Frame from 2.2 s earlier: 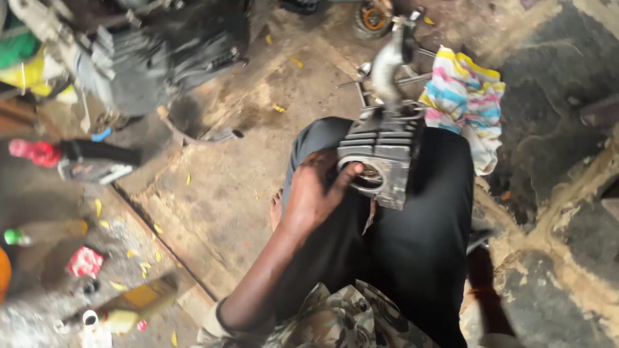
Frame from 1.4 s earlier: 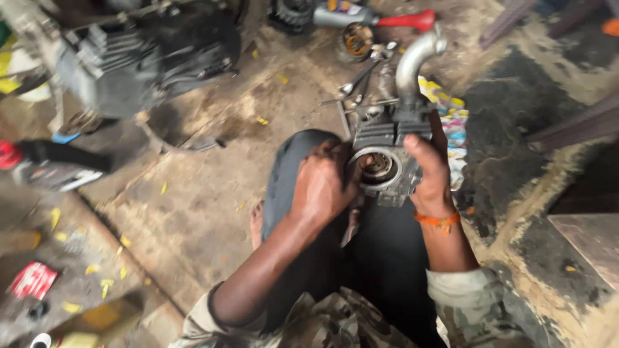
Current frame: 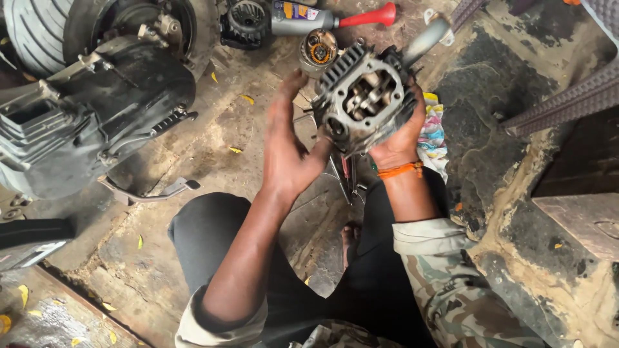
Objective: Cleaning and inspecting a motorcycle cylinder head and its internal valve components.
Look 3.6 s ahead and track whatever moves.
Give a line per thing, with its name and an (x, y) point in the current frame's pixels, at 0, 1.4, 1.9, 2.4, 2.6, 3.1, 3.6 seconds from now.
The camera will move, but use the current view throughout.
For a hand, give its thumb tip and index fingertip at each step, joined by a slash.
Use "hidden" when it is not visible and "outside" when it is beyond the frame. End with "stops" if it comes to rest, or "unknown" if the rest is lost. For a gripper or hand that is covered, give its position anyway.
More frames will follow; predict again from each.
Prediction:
dark finned cylinder head with intake pipe: (366, 99) (361, 94) (364, 109) (349, 110) (325, 105) (325, 106) (298, 108)
left hand: (321, 131)/(300, 76) (324, 127)/(325, 114) (381, 76)/(367, 61) (328, 78)/(328, 69) (303, 89)/(297, 91) (343, 73)/(339, 67) (314, 137)/(262, 78)
right hand: (413, 81)/(382, 64) (411, 79)/(386, 64) (398, 81)/(383, 75) (378, 79)/(362, 70) (352, 92)/(337, 84) (344, 87)/(333, 79) (315, 142)/(314, 100)

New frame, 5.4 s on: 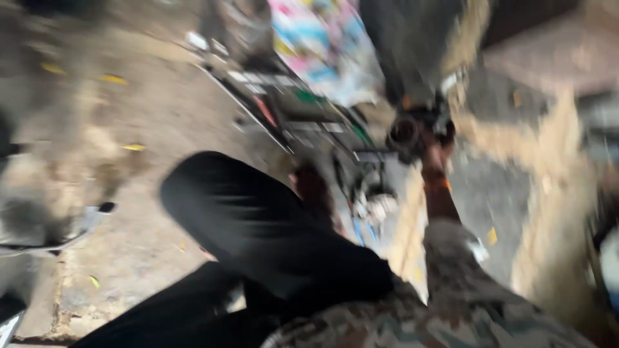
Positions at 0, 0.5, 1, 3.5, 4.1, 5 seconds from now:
dark finned cylinder head with intake pipe: (422, 130) (443, 122) (416, 115) hidden hidden (399, 201)
silver cylinder head with rocker arms: hidden hidden hidden outside (130, 203) (89, 253)
right hand: (423, 124)/(442, 110) (438, 116)/(481, 122) (401, 132)/(444, 121) outside (109, 141)/(100, 139) (145, 261)/(148, 237)

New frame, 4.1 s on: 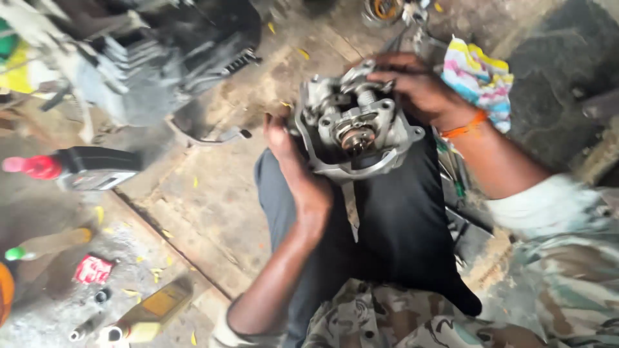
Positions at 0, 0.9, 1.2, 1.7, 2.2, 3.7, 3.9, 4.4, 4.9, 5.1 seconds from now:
silver cylinder head with rocker arms: (356, 124) (355, 136) (361, 156) (365, 156) (363, 154) (361, 155) (360, 154) (359, 151) (373, 140) (360, 149)
left hand: (272, 136)/(276, 107) (367, 176)/(308, 125) (378, 217)/(325, 160) (373, 223)/(331, 167) (369, 222)/(331, 167) (333, 180)/(326, 169) (331, 177)/(324, 170) (320, 149)/(302, 119) (303, 114)/(312, 97) (305, 120)/(339, 111)
right hand: (373, 78)/(362, 74) (385, 160)/(404, 145) (367, 188)/(401, 170) (374, 192)/(404, 174) (373, 193)/(404, 176) (389, 133)/(390, 117) (387, 131)/(389, 115) (432, 134)/(408, 113) (481, 144)/(403, 78) (389, 118)/(358, 82)

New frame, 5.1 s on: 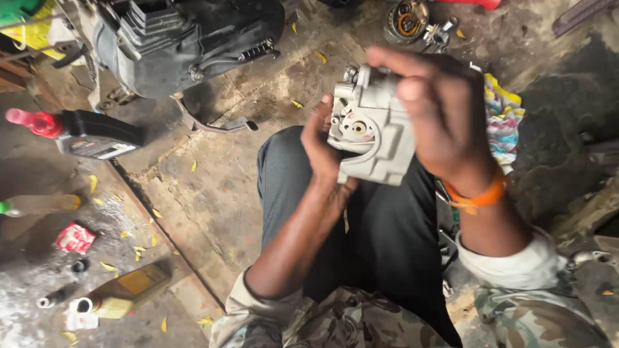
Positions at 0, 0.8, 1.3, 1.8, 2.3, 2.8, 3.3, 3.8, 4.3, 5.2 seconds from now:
silver cylinder head with rocker arms: (372, 126) (332, 128) (308, 107) (318, 146) (319, 136) (322, 142) (320, 134) (319, 132) (320, 125) (319, 136)
dirty grey-beige rag: hidden hidden (458, 243) (419, 248) (392, 116) (377, 168) (360, 146) (368, 135) (360, 118) (401, 98)
left hand: (323, 97)/(355, 93) (276, 110)/(310, 109) (296, 199)/(286, 191) (281, 120)/(299, 113) (291, 121)/(318, 116) (288, 124)/(313, 115) (281, 125)/(307, 116) (282, 126)/(307, 118) (282, 120)/(306, 113) (286, 125)/(313, 119)
right hand: (410, 83)/(383, 55) (466, 126)/(443, 101) (494, 238)/(504, 232) (434, 247)/(437, 244) (417, 145)/(435, 119) (372, 219)/(371, 205) (374, 169)/(378, 146) (377, 166)/(376, 145) (388, 148)/(369, 127) (394, 125)/(402, 99)

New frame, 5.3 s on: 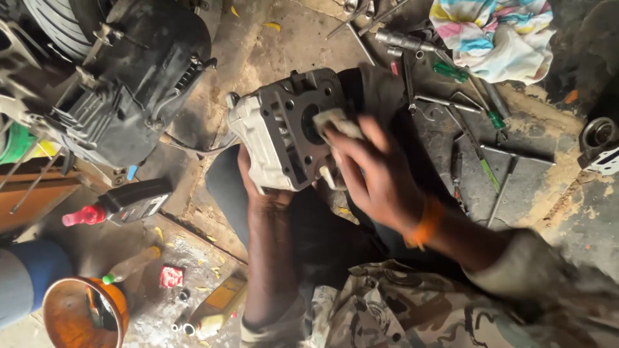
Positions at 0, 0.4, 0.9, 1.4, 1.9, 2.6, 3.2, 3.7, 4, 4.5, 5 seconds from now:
silver cylinder head with rocker arms: (288, 130) (280, 117) (292, 128) (287, 126) (292, 132) (289, 130) (285, 131) (285, 130) (284, 126) (281, 135) (276, 131)
dirty grey-beige rag: (343, 126) (370, 88) (373, 108) (362, 112) (368, 119) (349, 97) (338, 69) (337, 56) (338, 94) (345, 123) (341, 102)
left hand: (247, 133)/(270, 113) (255, 135)/(272, 122) (256, 132)/(274, 112) (248, 134)/(266, 115) (249, 133)/(267, 111) (245, 130)/(268, 111) (249, 136)/(262, 115) (246, 136)/(261, 113) (249, 133)/(263, 111) (249, 135)/(262, 114) (242, 140)/(256, 116)
right hand: (339, 141)/(334, 124) (286, 153)/(274, 112) (291, 160)/(278, 129) (299, 185)/(287, 162) (315, 187)/(305, 164) (350, 120)/(333, 105) (341, 80)/(339, 83) (346, 79)/(337, 74) (351, 115)/(333, 108) (354, 156)/(343, 141) (342, 138)/(334, 120)

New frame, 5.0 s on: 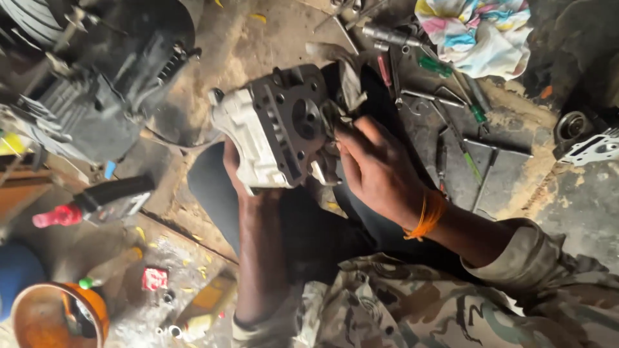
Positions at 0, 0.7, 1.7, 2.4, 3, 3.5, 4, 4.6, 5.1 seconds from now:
silver cylinder head with rocker arms: (273, 130) (291, 144) (284, 142) (284, 151) (301, 152) (288, 164) (294, 148) (291, 145) (288, 148)
dirty grey-beige rag: (340, 102) (319, 61) (296, 83) (307, 88) (378, 21) (297, 103) (365, 145) (369, 208) (376, 173)
left hand: (237, 138)/(252, 115) (255, 141)/(268, 122) (248, 136)/(262, 113) (249, 138)/(266, 123) (249, 149)/(267, 135) (245, 144)/(275, 127) (247, 141)/(266, 126) (246, 141)/(264, 125) (234, 141)/(260, 124)
right hand: (342, 138)/(334, 119) (332, 132)/(321, 97) (335, 123)/(301, 85) (333, 160)/(315, 110) (307, 130)/(283, 89) (315, 153)/(292, 117) (355, 197)/(344, 172) (378, 212)/(371, 205) (365, 213)/(357, 202)

